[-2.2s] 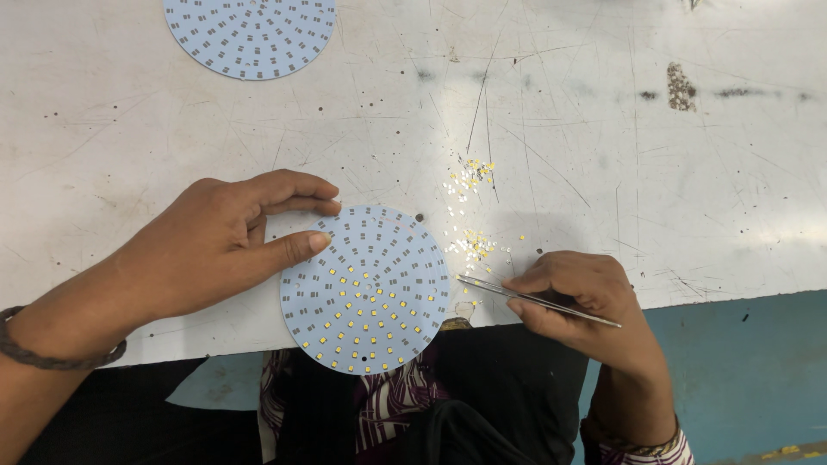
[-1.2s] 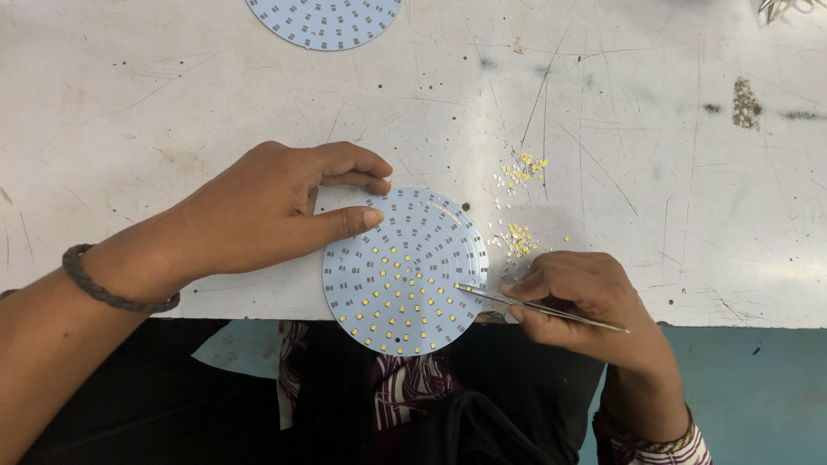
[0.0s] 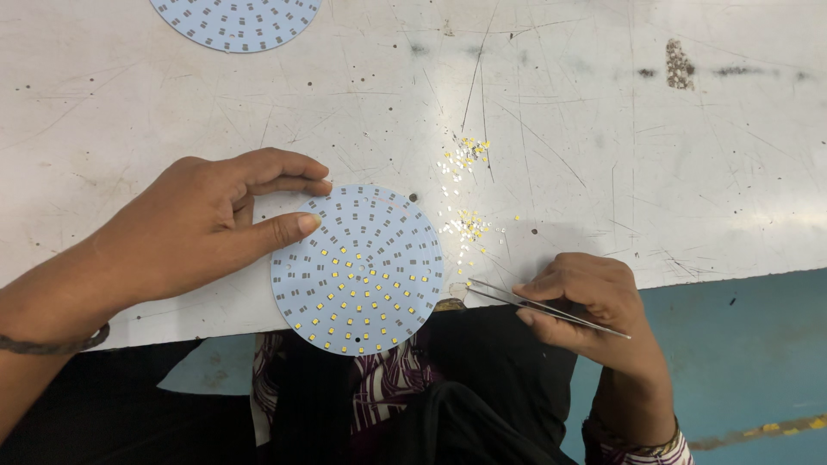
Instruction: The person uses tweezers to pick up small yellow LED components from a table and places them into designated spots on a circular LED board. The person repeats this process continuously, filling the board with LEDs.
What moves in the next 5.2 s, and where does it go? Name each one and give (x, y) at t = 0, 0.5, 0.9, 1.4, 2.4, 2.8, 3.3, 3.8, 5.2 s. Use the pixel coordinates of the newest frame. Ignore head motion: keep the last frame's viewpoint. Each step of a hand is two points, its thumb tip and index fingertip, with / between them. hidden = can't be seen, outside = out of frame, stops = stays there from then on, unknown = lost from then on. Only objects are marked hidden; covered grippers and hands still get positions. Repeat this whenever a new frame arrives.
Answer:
metal tweezers: (549, 310) (560, 304) (554, 306) (509, 319) (541, 315) (537, 312) (519, 319) (567, 295) (530, 296)
right hand: (515, 314)/(526, 299) (526, 303)/(537, 290) (523, 306)/(535, 296) (481, 328)/(487, 312) (509, 306)/(525, 296) (504, 304)/(519, 296) (485, 319)/(497, 306) (535, 288)/(547, 280) (501, 303)/(507, 291)

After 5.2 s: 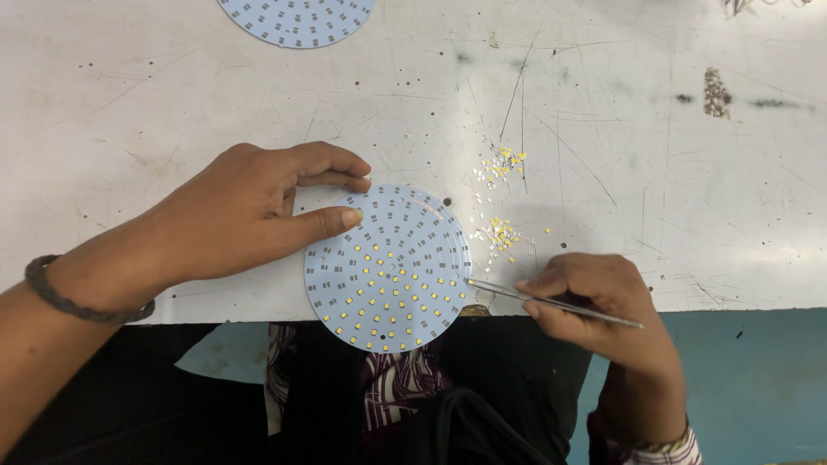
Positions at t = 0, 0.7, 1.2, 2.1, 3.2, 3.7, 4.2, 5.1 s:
metal tweezers: (556, 304) (613, 299) (596, 304) (593, 303) (480, 399) (593, 320) (575, 328) (583, 309)
right hand: (526, 308)/(533, 298) (581, 293)/(588, 291) (563, 303)/(576, 295) (558, 304)/(569, 294) (455, 373)/(471, 371) (556, 272)/(571, 283) (547, 308)/(562, 309) (554, 287)/(572, 287)

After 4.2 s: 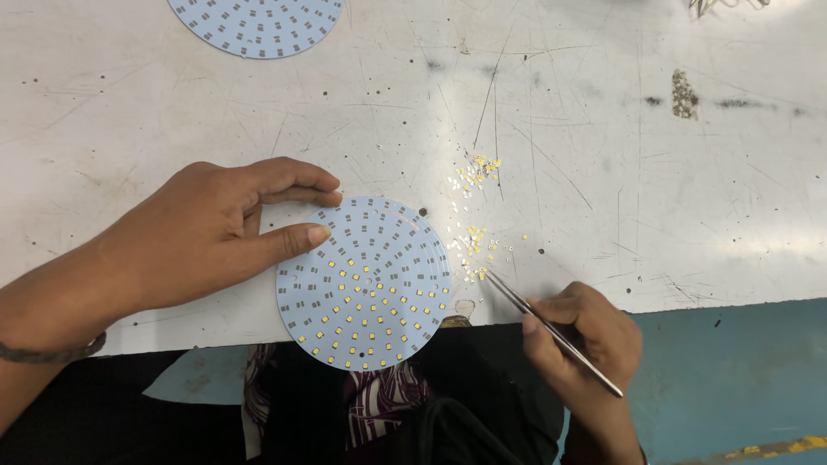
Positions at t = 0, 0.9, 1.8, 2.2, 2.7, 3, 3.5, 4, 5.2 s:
metal tweezers: (553, 332) (560, 312) (556, 312) (563, 313) (492, 393) (482, 412) (474, 414) (553, 343) (537, 352)
right hand: (525, 313)/(539, 314) (531, 292)/(549, 291) (529, 293)/(542, 290) (534, 294)/(548, 288) (462, 369)/(478, 367) (454, 383)/(471, 385) (443, 385)/(458, 382) (529, 314)/(544, 315) (508, 335)/(526, 329)

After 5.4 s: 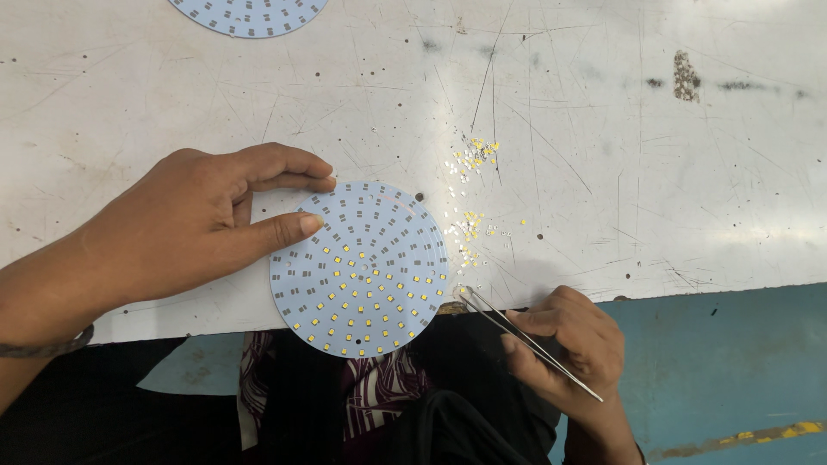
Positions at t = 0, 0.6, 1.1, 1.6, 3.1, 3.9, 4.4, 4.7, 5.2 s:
metal tweezers: (532, 345) (532, 348) (527, 360) (493, 380) (547, 324) (544, 322) (512, 353) (506, 348) (513, 367)
left hand: (328, 229)/(320, 180) (327, 229)/(318, 180) (318, 234)/(316, 179) (313, 233)/(317, 177) (326, 235)/(321, 189) (322, 238)/(318, 193) (309, 227)/(312, 179) stops
right hand: (503, 330)/(522, 322) (502, 332)/(519, 325) (491, 344)/(512, 342) (457, 363)/(479, 356) (517, 309)/(536, 304) (513, 313)/(529, 300) (473, 339)/(492, 333) (470, 338)/(485, 330) (479, 353)/(497, 344)

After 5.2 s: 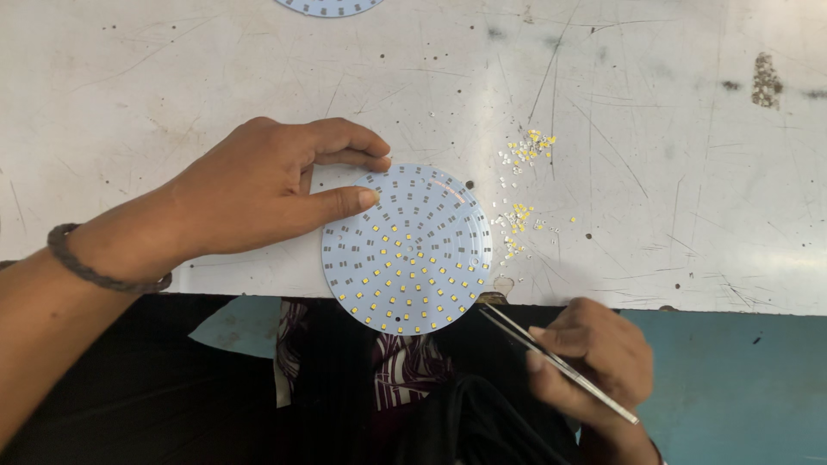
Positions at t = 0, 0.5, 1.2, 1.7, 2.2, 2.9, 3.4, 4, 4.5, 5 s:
metal tweezers: (558, 363) (524, 374) (607, 366) (640, 332) (649, 364) (804, 56) (747, 286) (610, 330) (606, 332) (599, 337)
round blue board with yellow LEDs: (407, 249) (407, 249) (407, 249) (429, 263) (380, 228) (407, 272) stops
left hand: (371, 208)/(380, 155) (369, 208)/(383, 153) (382, 197)/(387, 146) (306, 175)/(327, 170) (287, 117)/(297, 98) (284, 131)/(285, 138) (331, 153)/(334, 128) (398, 179)/(407, 148) (389, 177)/(400, 156) (394, 205)/(406, 152)
right hand: (524, 345)/(542, 339) (493, 348)/(514, 347) (588, 364)/(582, 349) (669, 342)/(639, 349) (649, 368)/(619, 356) (779, 38)/(778, 48) (725, 275)/(714, 270) (576, 312)/(592, 303) (571, 314)/(590, 309) (565, 315)/(576, 309)

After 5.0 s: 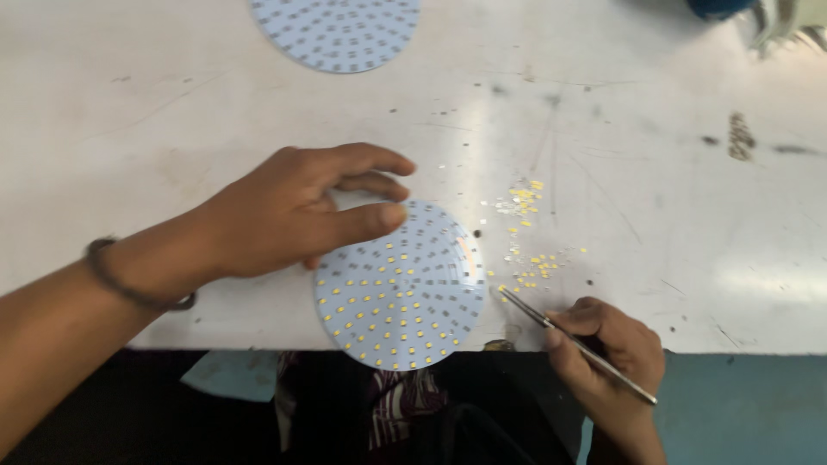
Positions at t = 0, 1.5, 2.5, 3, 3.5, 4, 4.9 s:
metal tweezers: (579, 346) (558, 327) (515, 381) (711, 289) (619, 340) (613, 339) (543, 363)
left hand: (397, 216)/(404, 172) (398, 212)/(401, 181) (395, 216)/(399, 184) (405, 220)/(404, 191) stops
right hand: (548, 326)/(557, 320) (533, 312)/(542, 303) (487, 366)/(502, 357) (736, 307)/(716, 317) (591, 320)/(598, 319) (580, 322)/(595, 318) (515, 353)/(530, 343)

